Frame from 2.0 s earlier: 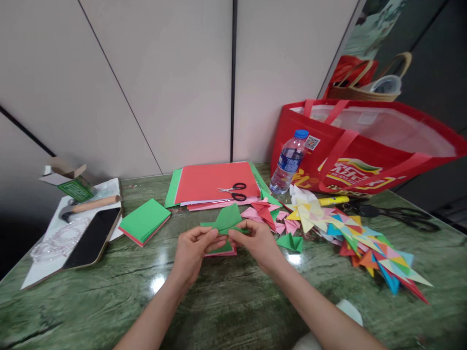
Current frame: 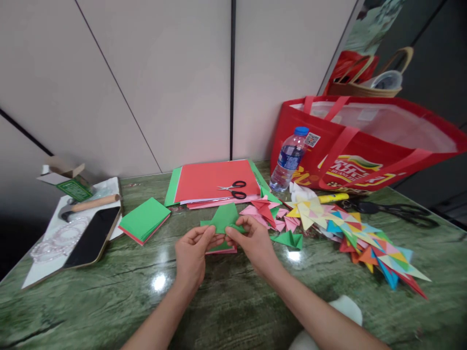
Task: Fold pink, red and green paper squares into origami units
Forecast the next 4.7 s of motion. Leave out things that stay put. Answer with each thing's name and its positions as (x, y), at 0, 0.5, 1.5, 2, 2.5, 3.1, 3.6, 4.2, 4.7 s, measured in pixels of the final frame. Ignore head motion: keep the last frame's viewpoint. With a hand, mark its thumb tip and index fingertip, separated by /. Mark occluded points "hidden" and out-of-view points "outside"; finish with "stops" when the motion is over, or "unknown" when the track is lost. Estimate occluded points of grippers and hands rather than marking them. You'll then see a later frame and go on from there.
left hand: (216, 228)/(214, 229) (215, 230)/(213, 230) (222, 235)/(219, 232) (224, 237)/(218, 230) (227, 243)/(220, 237) (224, 239)/(216, 236) stops
right hand: (227, 229)/(237, 226) (228, 229)/(229, 227) (227, 233)/(227, 226) (228, 232)/(229, 226) (228, 241)/(225, 229) (227, 235)/(230, 230) (225, 240)/(225, 230) (232, 239)/(225, 231) (227, 234)/(228, 233)

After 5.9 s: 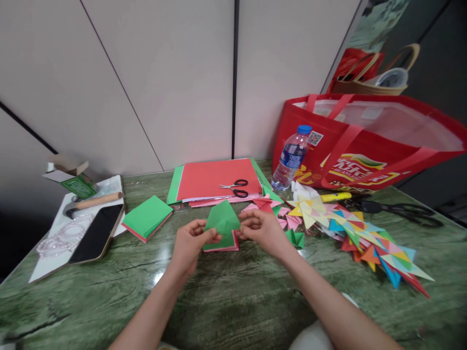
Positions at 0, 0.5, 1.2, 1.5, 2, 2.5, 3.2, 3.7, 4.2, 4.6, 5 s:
green folded paper: (223, 219) (236, 245) (228, 253) (232, 256) (232, 256) (227, 246) (223, 246) (222, 246) (224, 247) (226, 248) (227, 249)
left hand: (221, 231)/(216, 227) (230, 250)/(226, 237) (229, 239)/(227, 243) (232, 242)/(230, 246) (233, 243)/(229, 249) (225, 231)/(222, 235) (223, 231)/(222, 234) (223, 231)/(222, 233) (225, 232)/(223, 234) (227, 234)/(224, 235) (229, 236)/(225, 235)
right hand: (240, 230)/(241, 219) (238, 227)/(235, 218) (228, 235)/(229, 237) (231, 230)/(235, 239) (229, 236)/(232, 239) (233, 231)/(230, 227) (229, 237)/(221, 231) (230, 235)/(219, 230) (230, 239)/(224, 233) (232, 237)/(226, 238) (232, 240)/(225, 226)

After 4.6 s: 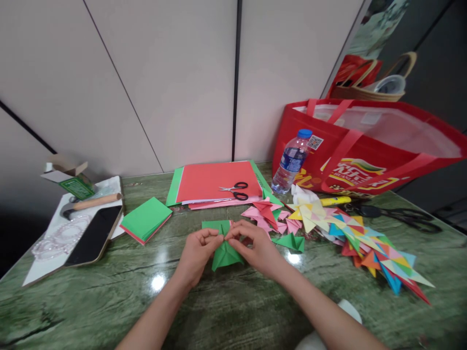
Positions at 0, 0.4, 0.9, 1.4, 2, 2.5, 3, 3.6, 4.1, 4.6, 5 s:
green folded paper: (225, 252) (227, 252) (227, 253) (230, 261) (231, 262) (232, 265) (229, 259) (231, 260) stops
left hand: (227, 237)/(223, 238) (229, 239)/(224, 238) (229, 240)/(223, 239) (236, 246)/(229, 245) (238, 249)/(230, 251) (239, 255)/(229, 253) (234, 246)/(226, 244) (234, 246)/(226, 243) (235, 247)/(229, 255) (236, 249)/(228, 256) (234, 245)/(226, 243)
right hand: (232, 240)/(226, 242) (232, 243)/(226, 229) (230, 245)/(224, 230) (228, 236)/(229, 240) (228, 236)/(233, 243) (229, 231)/(238, 243) (228, 238)/(233, 237) (230, 241)/(232, 243) (230, 240)/(231, 241) (229, 239)/(233, 243) (231, 240)/(235, 246)

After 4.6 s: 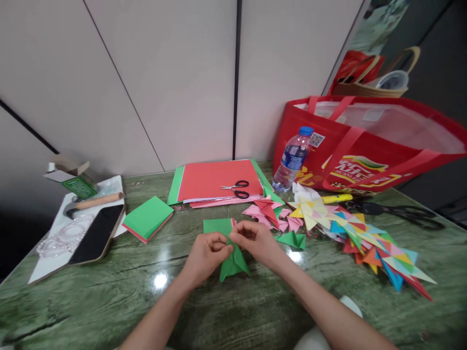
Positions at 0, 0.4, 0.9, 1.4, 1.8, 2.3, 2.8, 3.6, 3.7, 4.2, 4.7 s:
green folded paper: (235, 262) (235, 259) (235, 263) (230, 258) (228, 254) (231, 249) (232, 249) (229, 249) (228, 249) (221, 239) (218, 235)
left hand: (237, 246)/(230, 254) (235, 243)/(227, 241) (233, 237)/(230, 244) (228, 232)/(224, 243) (225, 230)/(221, 239) (230, 234)/(228, 247) (231, 236)/(228, 246) (227, 235)/(222, 246) (228, 234)/(223, 246) (220, 229)/(217, 237) (216, 226)/(213, 234)

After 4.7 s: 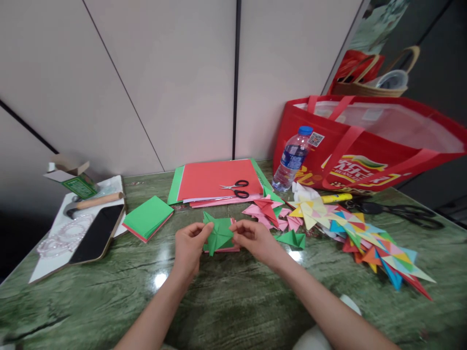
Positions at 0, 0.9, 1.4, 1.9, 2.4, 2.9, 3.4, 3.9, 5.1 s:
green folded paper: (217, 234) (229, 248) (225, 239) (227, 241) (227, 245) (230, 251) stops
left hand: (215, 225)/(212, 234) (230, 235)/(226, 240) (225, 239)/(227, 243) (226, 237)/(228, 241) (227, 232)/(225, 240) (227, 235)/(225, 235) (229, 236)/(220, 237) (230, 236)/(227, 238) (228, 235)/(226, 236)

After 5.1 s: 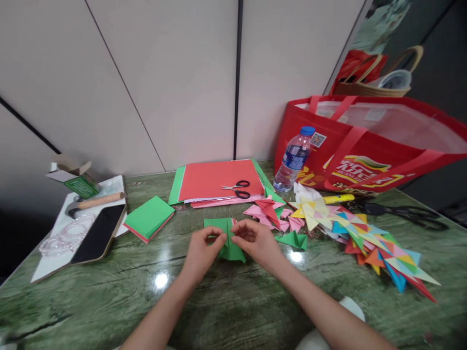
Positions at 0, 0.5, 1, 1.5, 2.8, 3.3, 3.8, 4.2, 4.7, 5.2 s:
green folded paper: (231, 249) (229, 250) (228, 253) (230, 257) (233, 256) (229, 242) (229, 243) (229, 245) (230, 245) (229, 239)
left hand: (229, 235)/(228, 237) (230, 235)/(226, 230) (233, 239)/(227, 244) (239, 246)/(232, 254) (238, 243)/(229, 253) (231, 236)/(229, 240) (232, 237)/(227, 243) (233, 239)/(229, 244) (234, 240)/(227, 245) (235, 243)/(235, 244)
right hand: (232, 238)/(233, 233) (232, 240)/(235, 231) (229, 245)/(233, 237) (228, 242)/(237, 243) (230, 237)/(235, 233) (234, 235)/(230, 232) (234, 240)/(232, 235) (234, 243)/(234, 238) (236, 244)/(237, 242) (233, 244)/(240, 238)

